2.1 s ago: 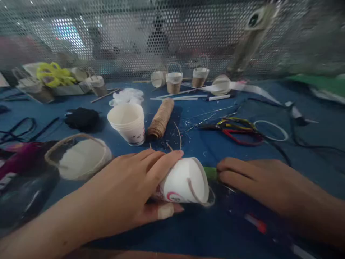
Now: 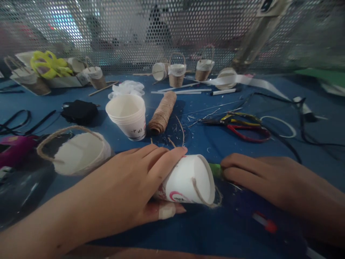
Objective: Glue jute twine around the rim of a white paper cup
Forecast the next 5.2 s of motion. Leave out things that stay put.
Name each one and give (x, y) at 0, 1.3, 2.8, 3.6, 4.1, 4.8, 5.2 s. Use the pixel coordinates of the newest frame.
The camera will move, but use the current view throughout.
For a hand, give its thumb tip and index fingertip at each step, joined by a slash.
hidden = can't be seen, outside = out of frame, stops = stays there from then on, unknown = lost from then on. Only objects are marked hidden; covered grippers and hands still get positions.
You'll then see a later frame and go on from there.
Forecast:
white paper cup with twine handle: (187, 180) (189, 183) (190, 185) (190, 186) (193, 191) (189, 190) (187, 188)
left hand: (174, 198)/(183, 153) (173, 202)/(185, 157) (173, 203)/(185, 157) (177, 203)/(186, 157) (176, 203)/(187, 162) (169, 193)/(185, 163) (167, 193)/(184, 164)
right hand: (235, 184)/(222, 184) (245, 184)/(225, 185) (247, 190)/(225, 186) (257, 191)/(228, 187) (254, 187)/(228, 186) (229, 188)/(224, 184) (231, 186)/(229, 183)

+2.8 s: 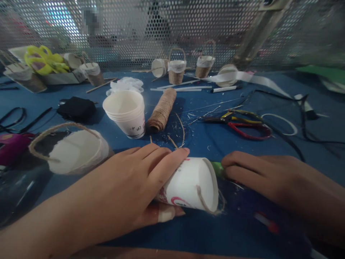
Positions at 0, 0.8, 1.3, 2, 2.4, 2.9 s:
left hand: (173, 202)/(185, 155) (177, 202)/(186, 156) (176, 202)/(187, 160) (169, 192)/(186, 161) (167, 192)/(185, 163) (166, 196)/(183, 164)
right hand: (247, 189)/(226, 185) (258, 189)/(228, 186) (254, 185)/(229, 184) (229, 186)/(225, 182) (232, 184)/(229, 181) unknown

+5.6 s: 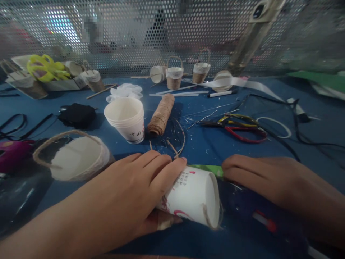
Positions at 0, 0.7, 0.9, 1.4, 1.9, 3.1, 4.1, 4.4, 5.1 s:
left hand: (171, 204)/(183, 167) (169, 201)/(184, 169) (174, 200)/(184, 167) (167, 201)/(184, 169) (171, 205)/(184, 169) (173, 203)/(185, 167) (174, 204)/(185, 166) (175, 206)/(185, 169) (164, 195)/(184, 167)
right hand: (233, 184)/(230, 189) (250, 187)/(231, 190) (250, 188)/(230, 188) (241, 183)/(225, 186) (235, 183)/(220, 182) (234, 183)/(221, 184) (233, 182)/(224, 186) (232, 184)/(225, 186) (230, 184)/(223, 183)

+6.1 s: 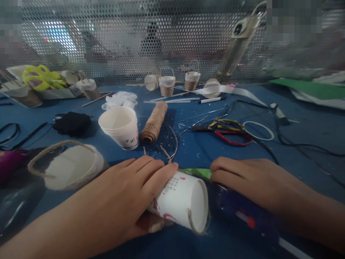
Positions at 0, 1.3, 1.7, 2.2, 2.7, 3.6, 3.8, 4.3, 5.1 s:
white paper cup with twine handle: (179, 199) (180, 200) (181, 200) (181, 201) (182, 201) (183, 203) stops
dark blue hot glue gun: (243, 214) (244, 213) (245, 215) (246, 215) (246, 215) (247, 216) stops
left hand: (158, 201)/(175, 172) (160, 203)/(176, 170) (160, 203)/(175, 171) (160, 204)/(176, 172) (159, 202)/(174, 173) (157, 205)/(176, 175) (158, 205)/(176, 175) (165, 206)/(177, 175) (157, 202)/(177, 174)
right hand: (224, 191)/(214, 186) (222, 188)/(213, 187) (219, 186)/(215, 187) (213, 194)/(215, 188) (217, 189)/(215, 188) (216, 191)/(215, 187) (219, 191)/(214, 187) (239, 186)/(217, 187) (233, 184)/(215, 187)

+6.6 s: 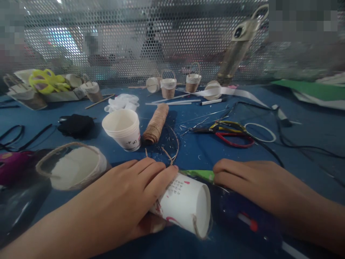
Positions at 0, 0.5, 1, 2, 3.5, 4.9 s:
white paper cup with twine handle: (182, 204) (181, 201) (177, 199) (175, 183) (157, 173) (162, 176)
dark blue hot glue gun: (246, 217) (245, 214) (243, 213) (237, 211) (278, 210) (261, 226)
left hand: (158, 204)/(176, 178) (154, 195)/(177, 172) (145, 189)/(175, 172) (162, 195)/(181, 157) (164, 182)/(161, 135) (163, 182)/(172, 143)
right hand: (231, 192)/(217, 190) (237, 193)/(223, 191) (235, 195)/(223, 192) (232, 194)/(219, 189) (272, 173)/(269, 196) (263, 184)/(255, 204)

